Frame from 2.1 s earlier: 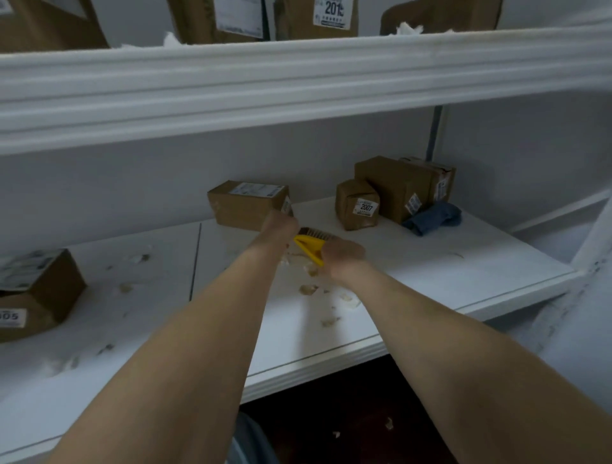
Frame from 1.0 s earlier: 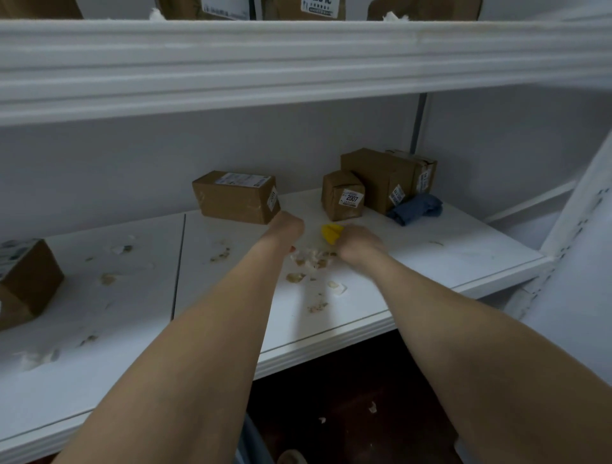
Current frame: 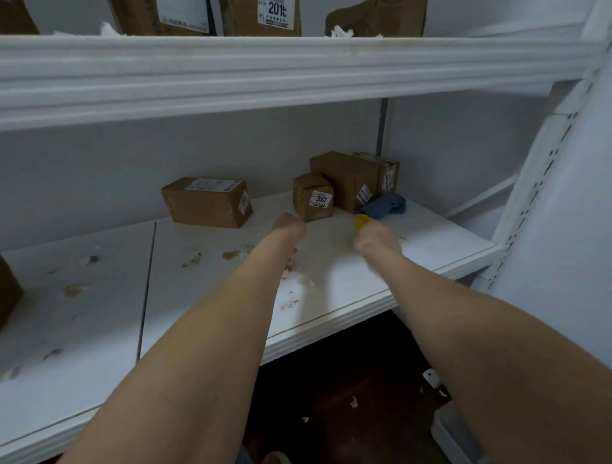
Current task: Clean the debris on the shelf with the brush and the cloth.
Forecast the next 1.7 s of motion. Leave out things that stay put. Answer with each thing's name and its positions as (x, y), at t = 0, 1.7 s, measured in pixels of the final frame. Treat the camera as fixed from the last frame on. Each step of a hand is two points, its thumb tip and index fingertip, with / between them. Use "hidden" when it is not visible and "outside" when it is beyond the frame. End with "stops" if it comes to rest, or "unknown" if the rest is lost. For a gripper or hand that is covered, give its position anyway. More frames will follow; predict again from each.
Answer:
yellow scrub brush: (362, 222) (237, 237)
left hand: (296, 227)/(300, 228) (209, 229)/(214, 226)
right hand: (363, 235)/(368, 229) (229, 236)/(245, 237)

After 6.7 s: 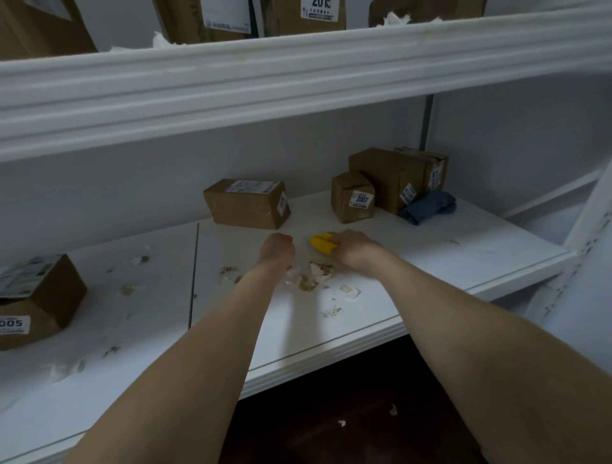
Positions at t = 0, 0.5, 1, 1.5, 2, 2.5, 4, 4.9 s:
yellow scrub brush: hidden (312, 232) (356, 230) (310, 254) (304, 260) (367, 244) (336, 244) (289, 270)
pile of paper debris scraps: (315, 276) (315, 276) (315, 276) (309, 280) (302, 279) (306, 285) (306, 285) (274, 293)

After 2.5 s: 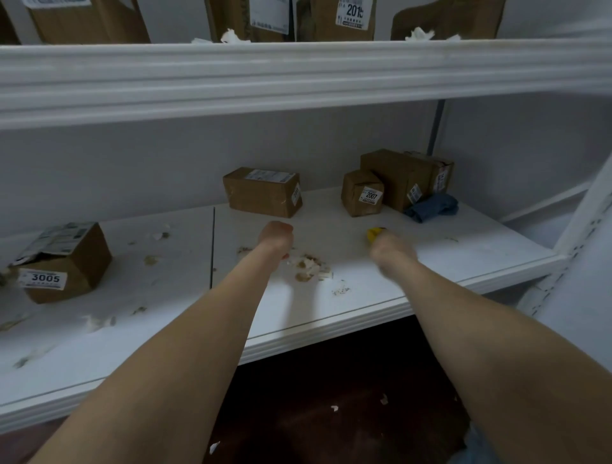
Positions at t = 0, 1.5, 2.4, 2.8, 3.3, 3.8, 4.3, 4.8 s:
yellow scrub brush: (375, 234) (347, 232) (305, 249) (341, 250) (357, 235) (319, 229) (291, 226) (230, 217)
pile of paper debris scraps: (310, 268) (310, 268) (291, 269) stops
left hand: (284, 232)/(288, 231) (323, 228)/(327, 222) (265, 244)/(274, 248) (275, 245)/(281, 248) (274, 241)/(281, 239) (266, 236)/(273, 235) (259, 237)/(265, 241) (234, 223)/(238, 230)
right hand: (378, 240)/(384, 235) (349, 237)/(353, 229) (304, 267)/(306, 272) (324, 264)/(324, 268) (351, 248)/(351, 249) (317, 236)/(319, 241) (289, 222)/(292, 234) (254, 225)/(250, 225)

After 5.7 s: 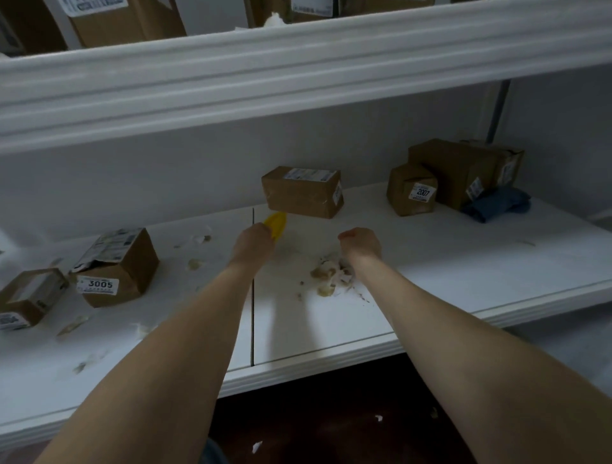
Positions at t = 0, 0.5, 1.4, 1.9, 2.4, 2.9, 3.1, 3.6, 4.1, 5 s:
yellow scrub brush: (274, 226) (309, 249) (294, 241) (274, 234) (293, 248) (273, 235) (284, 240) (294, 241) (307, 232) (315, 253)
left hand: (266, 233)/(261, 243) (293, 237)/(294, 251) (288, 224)/(279, 239) (269, 220)/(267, 216) (287, 236)/(290, 231) (270, 224)/(265, 217) (284, 228)/(280, 220) (291, 231)/(288, 222) (306, 222)/(303, 214) (315, 244)/(315, 233)
right hand: (345, 234)/(341, 241) (342, 235)/(336, 237) (350, 236)/(342, 233) (350, 234)/(343, 234) (349, 236)/(340, 236) (357, 234)/(350, 234) (358, 237)/(352, 236) (363, 238)/(356, 238) (372, 231)/(364, 230) (374, 240)/(367, 241)

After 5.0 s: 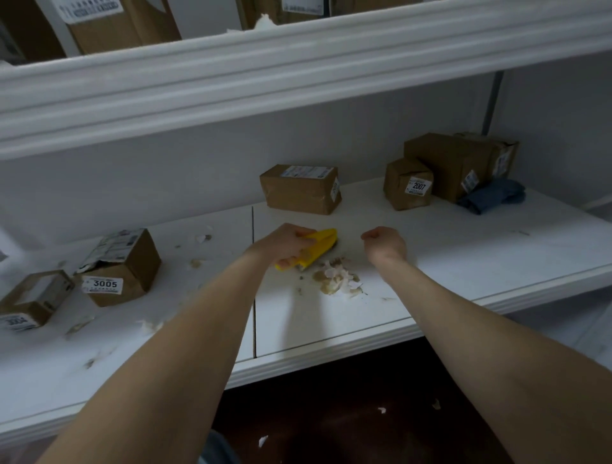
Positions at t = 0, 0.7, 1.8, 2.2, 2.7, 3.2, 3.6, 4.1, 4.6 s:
yellow scrub brush: (314, 249) (303, 265) (299, 266) (286, 265) (300, 251) (322, 238) (340, 255) (344, 261) (314, 267)
pile of paper debris scraps: (338, 278) (339, 278) (353, 285) (353, 285) (353, 285) (353, 285) (359, 283) (360, 287) (361, 289)
left hand: (313, 239)/(313, 229) (300, 254)/(299, 249) (300, 270)/(306, 289) (282, 254)/(280, 266) (292, 238)/(295, 249) (310, 224)/(312, 239) (336, 238)/(341, 239) (338, 242)/(343, 243) (304, 254)/(307, 262)
right hand: (371, 234)/(364, 235) (359, 238)/(351, 239) (355, 247)/(345, 243) (370, 243)/(357, 239) (366, 237)/(359, 236) (371, 233)/(368, 235) (377, 238)/(371, 240) (377, 240)/(370, 240) (367, 239)/(360, 238)

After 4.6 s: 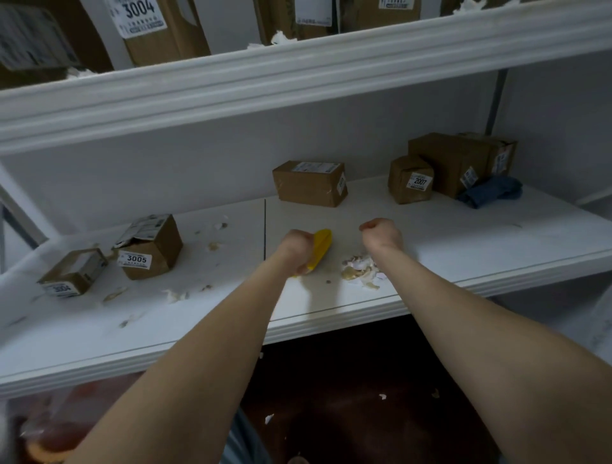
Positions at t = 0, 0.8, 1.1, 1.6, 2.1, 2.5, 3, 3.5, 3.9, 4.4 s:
yellow scrub brush: (318, 249) (353, 240) (339, 237) (350, 232) (336, 239) (336, 226) (344, 223) (356, 229) (362, 248) (341, 239)
pile of paper debris scraps: (361, 271) (371, 270) (380, 269) stops
left hand: (310, 236)/(313, 245) (351, 242)/(352, 256) (335, 248)/(330, 252) (344, 222)/(342, 227) (327, 226)/(332, 236) (326, 217)/(331, 220) (337, 217)/(334, 226) (343, 222)/(350, 228) (354, 241)/(354, 255) (328, 229)/(330, 240)
right hand: (367, 226)/(362, 225) (377, 226)/(371, 226) (393, 232)/(387, 231) (403, 233)/(400, 236) (398, 233)/(400, 235) (392, 228)/(395, 227) (403, 230)/(407, 229) (400, 226)/(406, 226) (386, 232)/(390, 232) (375, 228)/(378, 227)

